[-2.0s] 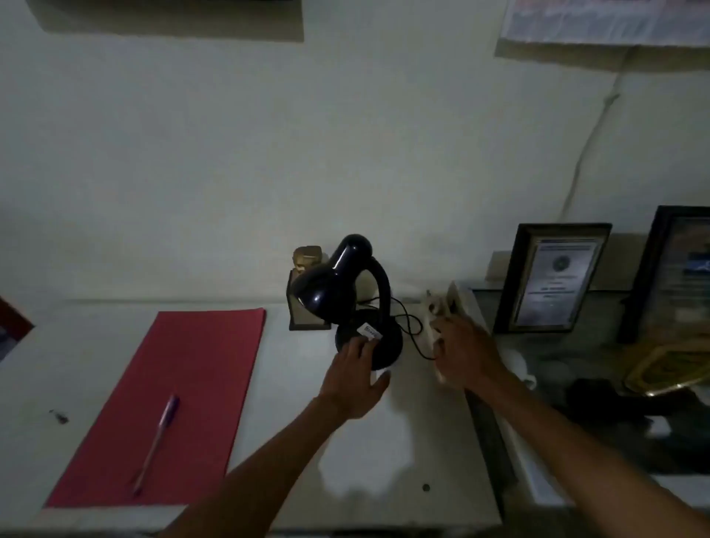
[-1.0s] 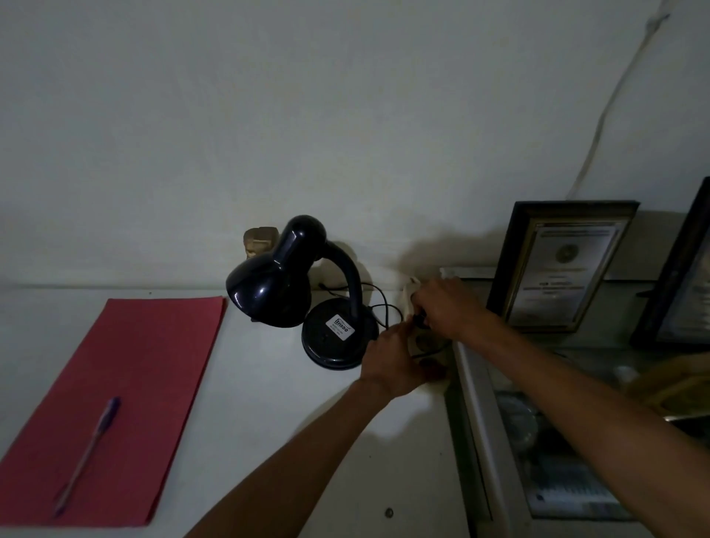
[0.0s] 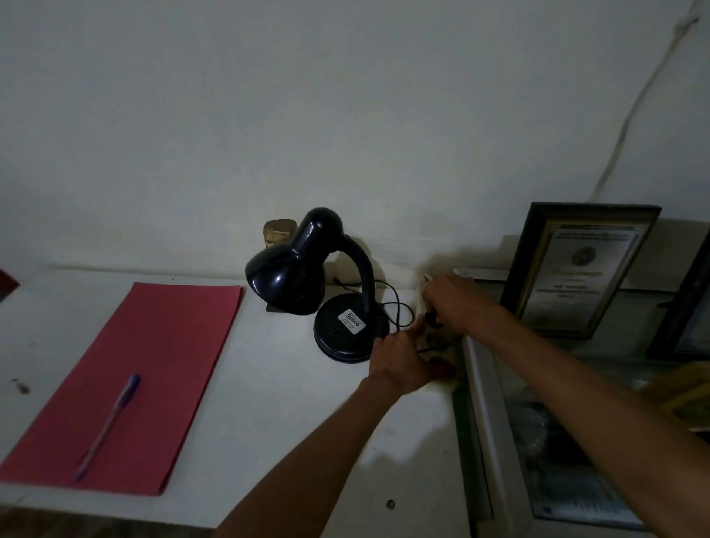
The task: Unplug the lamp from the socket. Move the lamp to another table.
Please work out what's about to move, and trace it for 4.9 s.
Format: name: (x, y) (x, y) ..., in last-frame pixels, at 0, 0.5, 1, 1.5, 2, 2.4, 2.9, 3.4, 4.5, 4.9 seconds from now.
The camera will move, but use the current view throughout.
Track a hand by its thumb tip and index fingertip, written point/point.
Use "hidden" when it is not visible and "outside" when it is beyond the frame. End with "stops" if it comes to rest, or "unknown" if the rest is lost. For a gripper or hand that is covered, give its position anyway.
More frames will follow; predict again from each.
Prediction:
black gooseneck desk lamp: (319, 281) (319, 281) (319, 281) (321, 284) (321, 283) (317, 282) (315, 282) (313, 281) (286, 232) (213, 294)
black lamp plug with cord: (432, 317) (438, 297) (435, 323) (313, 355) (278, 378) (292, 377) (293, 373) (298, 364) (255, 341) (211, 416)
left hand: (456, 368)/(419, 308) (450, 365)/(417, 313) (443, 332)/(445, 315) (322, 358)/(327, 346) (283, 384)/(292, 371) (295, 383)/(305, 369) (295, 379)/(306, 368) (301, 372)/(310, 362) (260, 346)/(273, 335) (216, 425)/(241, 401)
right hand: (447, 310)/(439, 307) (453, 298)/(443, 298) (429, 336)/(426, 317) (362, 330)/(377, 284) (335, 376)/(369, 298) (319, 361)/(365, 308) (312, 361)/(371, 282) (316, 358)/(363, 288) (276, 358)/(360, 264) (217, 474)/(352, 343)

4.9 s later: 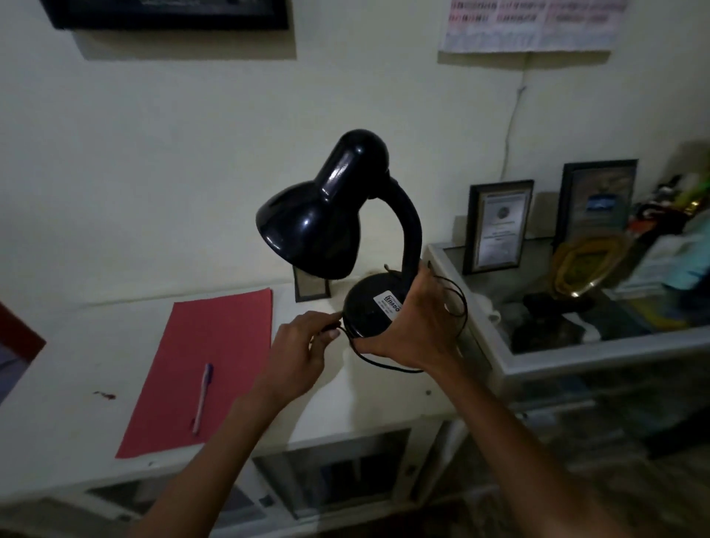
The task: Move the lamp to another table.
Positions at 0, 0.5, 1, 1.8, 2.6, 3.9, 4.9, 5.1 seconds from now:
black gooseneck desk lamp: (348, 231) (540, 334) outside outside outside hidden hidden hidden
black lamp plug with cord: (326, 327) (461, 414) outside outside outside hidden hidden hidden
left hand: (332, 331)/(342, 315) (466, 423)/(482, 402) outside outside outside unknown
right hand: (350, 343)/(405, 262) (494, 458)/(596, 367) outside outside outside unknown

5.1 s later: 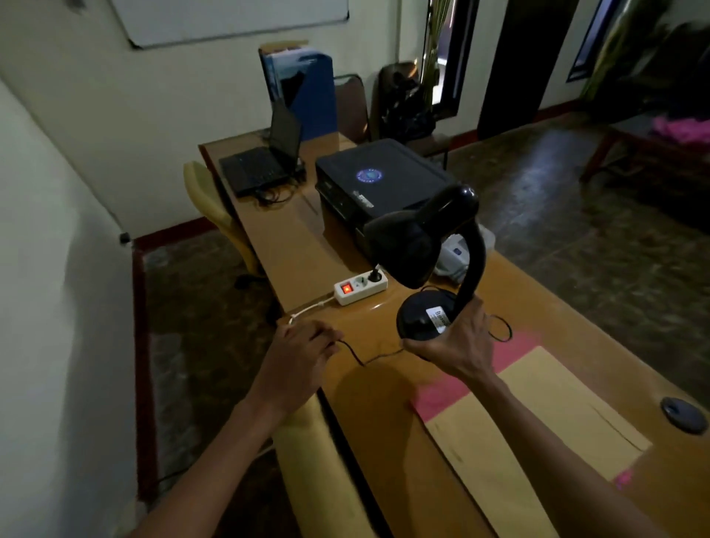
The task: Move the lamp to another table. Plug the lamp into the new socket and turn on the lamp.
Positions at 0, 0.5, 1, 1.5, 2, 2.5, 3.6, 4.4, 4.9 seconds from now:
black gooseneck desk lamp: (428, 262) (446, 265) (437, 286) (435, 295) stops
black lamp plug with cord: (326, 338) (320, 278) (319, 248) (356, 221) (410, 186) (367, 181) (359, 236) (358, 266) (358, 271)
left hand: (333, 350)/(340, 335) (334, 271)/(334, 267) (337, 243)/(333, 238) (374, 219)/(372, 215) (425, 187)/(423, 181) (383, 181)/(381, 175) (365, 236)/(371, 231) (366, 268)/(360, 264) (358, 276)/(358, 271)
right hand: (404, 340)/(457, 294) (420, 323)/(456, 302) (430, 335)/(466, 308) (453, 339)/(471, 306) (497, 319)/(488, 312) (463, 284)/(459, 283) (368, 241)/(375, 241) (376, 245)/(376, 250) (378, 246)/(377, 246)

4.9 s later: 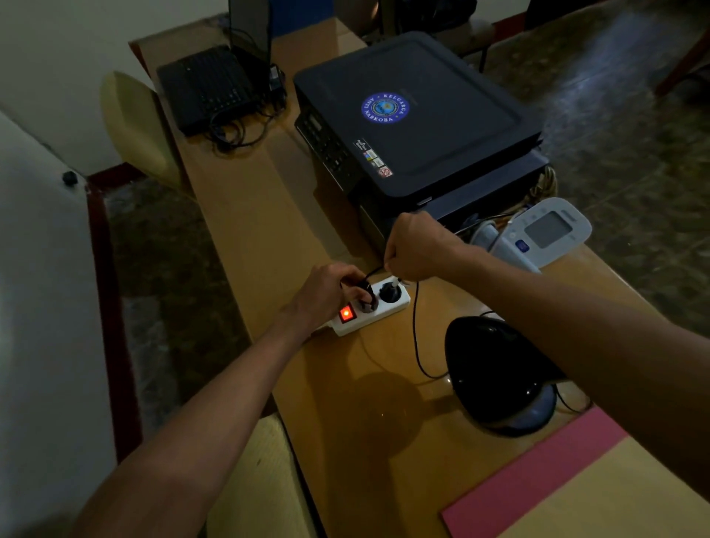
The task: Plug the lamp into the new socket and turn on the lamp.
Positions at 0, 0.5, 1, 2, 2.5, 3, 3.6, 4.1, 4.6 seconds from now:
black gooseneck desk lamp: (499, 374) (499, 374) (499, 374) (499, 362) (529, 334) (538, 331) (576, 324) (607, 323) (607, 323)
left hand: (365, 296)/(365, 285) (369, 301)/(371, 284) (363, 304)/(363, 292) (536, 441)/(490, 364) (564, 415)/(512, 342) (549, 404)/(516, 359) (517, 386)/(518, 359) (501, 398)/(505, 358) (477, 426)/(480, 386)
right hand: (401, 259)/(400, 265) (403, 277)/(403, 273) (395, 278)/(395, 277) (565, 392)/(556, 371) (598, 297)/(589, 289) (599, 309)/(591, 300) (535, 392)/(582, 331) (557, 384)/(566, 355) (587, 398)/(577, 350)

